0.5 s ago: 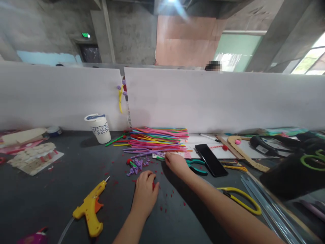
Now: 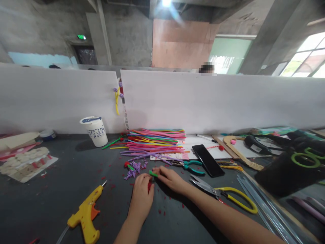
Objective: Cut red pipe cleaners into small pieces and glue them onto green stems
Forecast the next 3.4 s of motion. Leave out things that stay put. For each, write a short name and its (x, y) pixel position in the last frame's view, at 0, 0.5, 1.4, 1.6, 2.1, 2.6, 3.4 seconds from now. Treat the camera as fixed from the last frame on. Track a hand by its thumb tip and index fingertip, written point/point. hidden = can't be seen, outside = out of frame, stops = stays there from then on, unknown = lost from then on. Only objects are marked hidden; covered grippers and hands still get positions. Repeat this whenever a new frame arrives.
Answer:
short green pipe cleaner piece: (153, 174) (164, 181) (171, 157) stops
right hand: (157, 178)/(156, 179) (170, 178)/(170, 180) (176, 199)/(179, 202) (171, 176)/(171, 177) (167, 166)/(166, 166) (157, 193)/(151, 176) (200, 199)/(193, 188)

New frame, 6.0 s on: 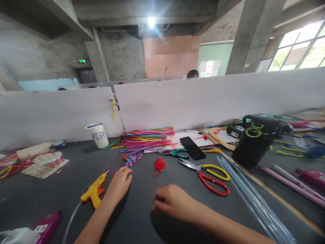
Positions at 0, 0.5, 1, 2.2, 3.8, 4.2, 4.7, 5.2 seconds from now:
yellow hot glue gun: (94, 189) (94, 189) (98, 188) (71, 189) (101, 188) (96, 192) (99, 177) (107, 189)
small red pipe cleaner piece: hidden hidden hidden hidden hidden (151, 229) (154, 220) (162, 212)
left hand: (131, 174)/(135, 171) (105, 185)/(103, 174) (98, 187)/(92, 178) (72, 188)/(64, 175) (99, 176)/(99, 172) (107, 199)/(98, 208) (94, 200)/(104, 199) (132, 201)/(131, 204)
right hand: (156, 206)/(155, 209) (123, 192)/(119, 182) (106, 154)/(108, 150) (111, 184)/(105, 187) outside (157, 231)/(158, 238) (157, 219)/(161, 228) (170, 215)/(168, 217)

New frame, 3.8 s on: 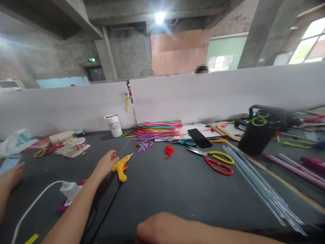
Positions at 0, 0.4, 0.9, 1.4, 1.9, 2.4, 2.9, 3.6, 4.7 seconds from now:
scissors with red and yellow handles: (205, 155) (205, 155) (205, 155) (205, 155) (205, 155) (205, 155) (203, 154) (209, 149) (192, 177)
yellow hot glue gun: (121, 165) (120, 165) (122, 153) (127, 165) stops
small red pipe cleaner piece: hidden (167, 187) (170, 180) (176, 177) (188, 168) (189, 166) (183, 170) (174, 154) (177, 156)
left hand: (120, 155)/(119, 152) (128, 170)/(123, 176) (122, 166)/(127, 169) (150, 169)/(149, 174) (189, 165)/(187, 171) (191, 171)/(186, 177) (183, 171)/(184, 174) (175, 156)/(176, 158) (180, 159)/(178, 158)
right hand: outside (172, 189)/(173, 193) (172, 180)/(176, 185) (182, 179)/(180, 181) (191, 167)/(190, 170) (194, 165)/(194, 165) (209, 161)/(203, 157) (222, 160)/(223, 159) (193, 184)/(201, 185)

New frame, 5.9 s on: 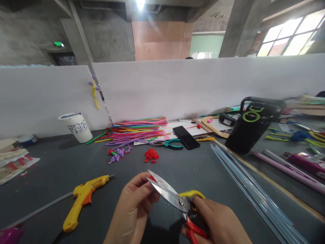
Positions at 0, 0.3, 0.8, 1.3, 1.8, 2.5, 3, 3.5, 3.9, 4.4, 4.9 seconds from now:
scissors with red and yellow handles: (182, 202) (183, 202) (183, 203) (183, 204) (185, 200) (187, 173) (185, 178) (183, 198) (184, 200) (184, 200) (189, 195)
small red pipe cleaner piece: (152, 178) (153, 178) (153, 178) (152, 177) (153, 178) (177, 201) (177, 203) (153, 178) (153, 178) (153, 178) (156, 178)
left hand: (155, 181)/(155, 176) (157, 182)/(156, 179) (155, 182)/(154, 182) (156, 183)/(154, 180) (156, 182)/(154, 180) (178, 202)/(171, 189) (178, 200)/(175, 201) (154, 181)/(154, 183) (154, 182)/(155, 183) (155, 181)/(155, 185) (157, 179)/(158, 182)
right hand: (183, 226)/(192, 220) (184, 228)/(195, 223) (183, 227)/(195, 223) (184, 229)/(195, 226) (183, 226)/(199, 230) (178, 196)/(177, 196) (180, 201)/(188, 204) (180, 230)/(196, 217) (180, 229)/(198, 220) (180, 221)/(198, 220) (183, 213)/(199, 221)

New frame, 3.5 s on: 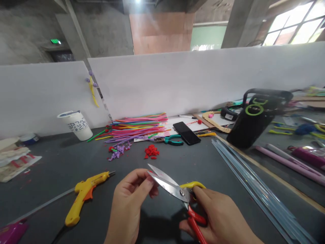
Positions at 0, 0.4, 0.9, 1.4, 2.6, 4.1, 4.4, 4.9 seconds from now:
scissors with red and yellow handles: (183, 193) (183, 195) (184, 195) (188, 190) (182, 173) (182, 194) (182, 195) (191, 176)
small red pipe cleaner piece: (151, 174) (152, 174) (152, 174) (154, 174) (179, 198) (151, 172) (151, 172) (168, 184)
left hand: (153, 177)/(153, 178) (153, 178)/(154, 178) (153, 177)/(154, 180) (156, 175)/(157, 178) (178, 202)/(181, 206) (153, 177)/(154, 178) (153, 177)/(153, 177) (172, 189)/(171, 193)
right hand: (180, 225)/(196, 211) (180, 223)/(198, 214) (180, 216)/(198, 215) (183, 208)/(199, 215) (183, 196)/(186, 200) (178, 215)/(193, 211) (177, 214)/(192, 212) (185, 195)/(190, 204)

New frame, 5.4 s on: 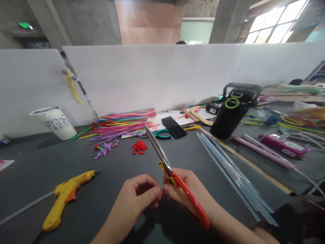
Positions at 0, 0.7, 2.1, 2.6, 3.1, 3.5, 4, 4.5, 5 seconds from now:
scissors with red and yellow handles: (167, 167) (162, 176) (164, 184) (176, 164) (169, 169) (170, 166) (180, 158) (180, 151) (185, 157)
small red pipe cleaner piece: (162, 193) (140, 172) (131, 171) (155, 184) (163, 198) (164, 198) (136, 166) (135, 146) hidden
left hand: (163, 189)/(162, 195) (142, 173)/(142, 176) (133, 172)/(134, 173) (158, 184)/(157, 189) (164, 189)/(166, 203) (164, 197)/(165, 201) (139, 171)/(137, 176) (133, 149)/(137, 151) (119, 196)/(126, 188)
right hand: (166, 189)/(168, 192) (159, 202)/(172, 192) (159, 202)/(176, 199) (166, 183)/(168, 187) (164, 191)/(166, 194) (165, 191)/(165, 192) (174, 171)/(180, 178) (177, 158)/(181, 166) (191, 161)/(192, 161)

